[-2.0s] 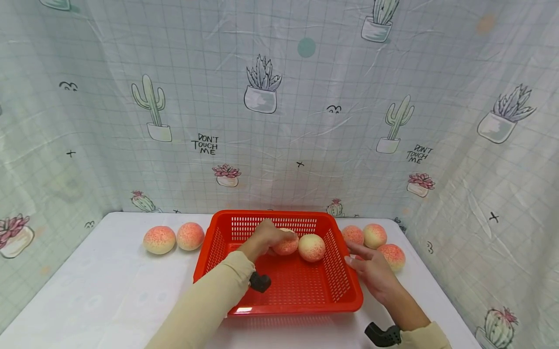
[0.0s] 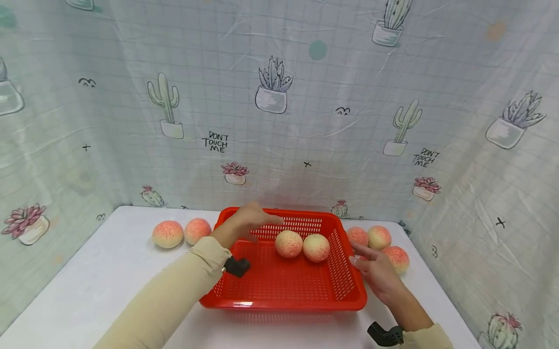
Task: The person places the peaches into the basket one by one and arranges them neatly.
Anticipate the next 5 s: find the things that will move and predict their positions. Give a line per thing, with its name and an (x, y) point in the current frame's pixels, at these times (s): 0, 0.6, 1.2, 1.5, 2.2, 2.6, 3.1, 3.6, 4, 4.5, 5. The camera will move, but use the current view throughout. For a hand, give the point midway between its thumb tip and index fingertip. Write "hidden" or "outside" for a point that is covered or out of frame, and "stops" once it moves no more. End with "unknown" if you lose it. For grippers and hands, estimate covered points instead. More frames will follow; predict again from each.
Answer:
pink and yellow peach: (168, 234) (168, 234) (168, 234) (168, 234) (168, 234) (166, 234) (163, 233) (163, 230) (170, 225) (184, 223) (196, 220)
left hand: (270, 218) (215, 203) (165, 212) (160, 219) (167, 224) (163, 225) (160, 223) (161, 220) (170, 215) (185, 212) (196, 208)

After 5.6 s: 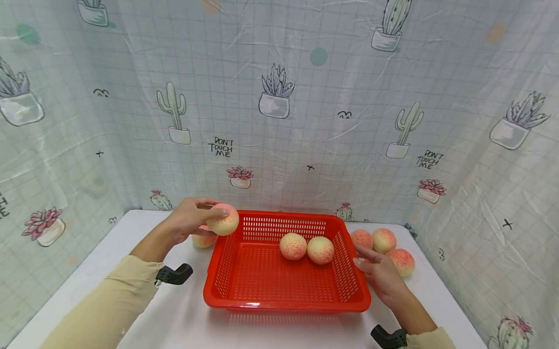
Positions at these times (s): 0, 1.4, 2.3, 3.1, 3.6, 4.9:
pink and yellow peach: (223, 219) (254, 223) (261, 228) (264, 234) (264, 236) (266, 241)
left hand: (224, 209) (254, 216) (261, 221) (264, 226) (264, 229) (268, 238)

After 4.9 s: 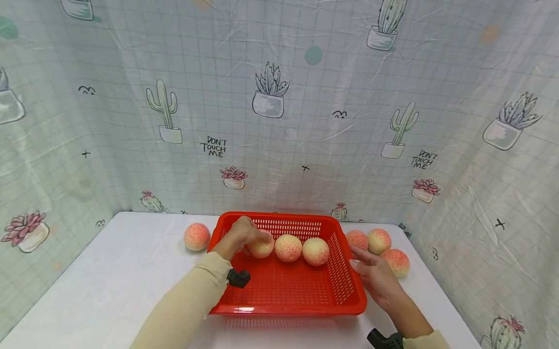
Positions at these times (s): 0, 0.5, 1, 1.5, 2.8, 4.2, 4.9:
left hand: (263, 239) (262, 236) (262, 242) (263, 242) (202, 216) (193, 226) (193, 220)

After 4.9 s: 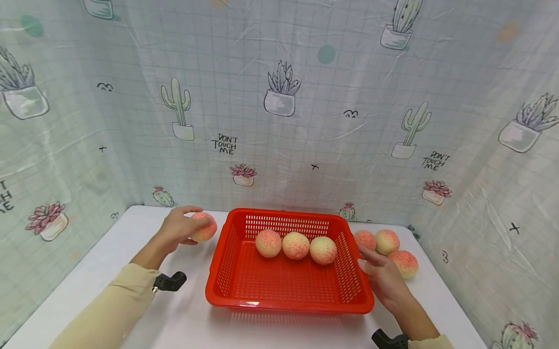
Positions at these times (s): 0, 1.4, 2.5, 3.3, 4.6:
pink peach: (203, 227) (222, 224) (249, 238) (250, 249) (246, 256)
left hand: (203, 216) (226, 212) (257, 232) (255, 244) (252, 250)

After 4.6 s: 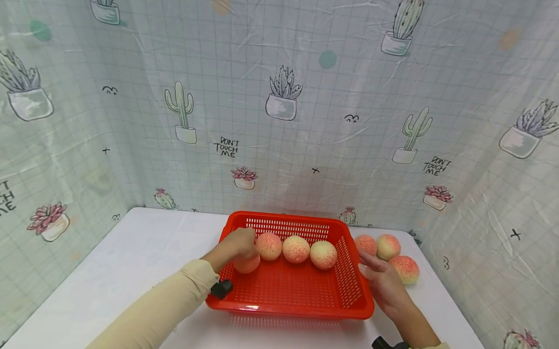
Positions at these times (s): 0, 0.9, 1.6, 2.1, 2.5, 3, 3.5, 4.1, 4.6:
left hand: (252, 253) (257, 253) (254, 230) (228, 224) (221, 236) (224, 241) stops
right hand: (358, 256) (357, 257) (357, 257) (358, 257) (358, 256) (359, 256) (367, 256) (392, 256) (409, 255)

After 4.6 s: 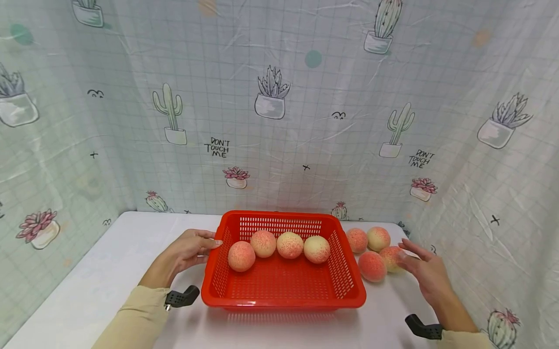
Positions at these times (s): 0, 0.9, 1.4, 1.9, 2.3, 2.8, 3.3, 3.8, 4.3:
large pink and yellow peach: (393, 259) (394, 259) (393, 258) (395, 258) (402, 260) (398, 253) (384, 250) (367, 251) (346, 257)
right hand: (397, 245) (399, 255) (398, 255) (400, 255) (407, 256) (399, 248) (384, 245) (369, 246) (346, 249)

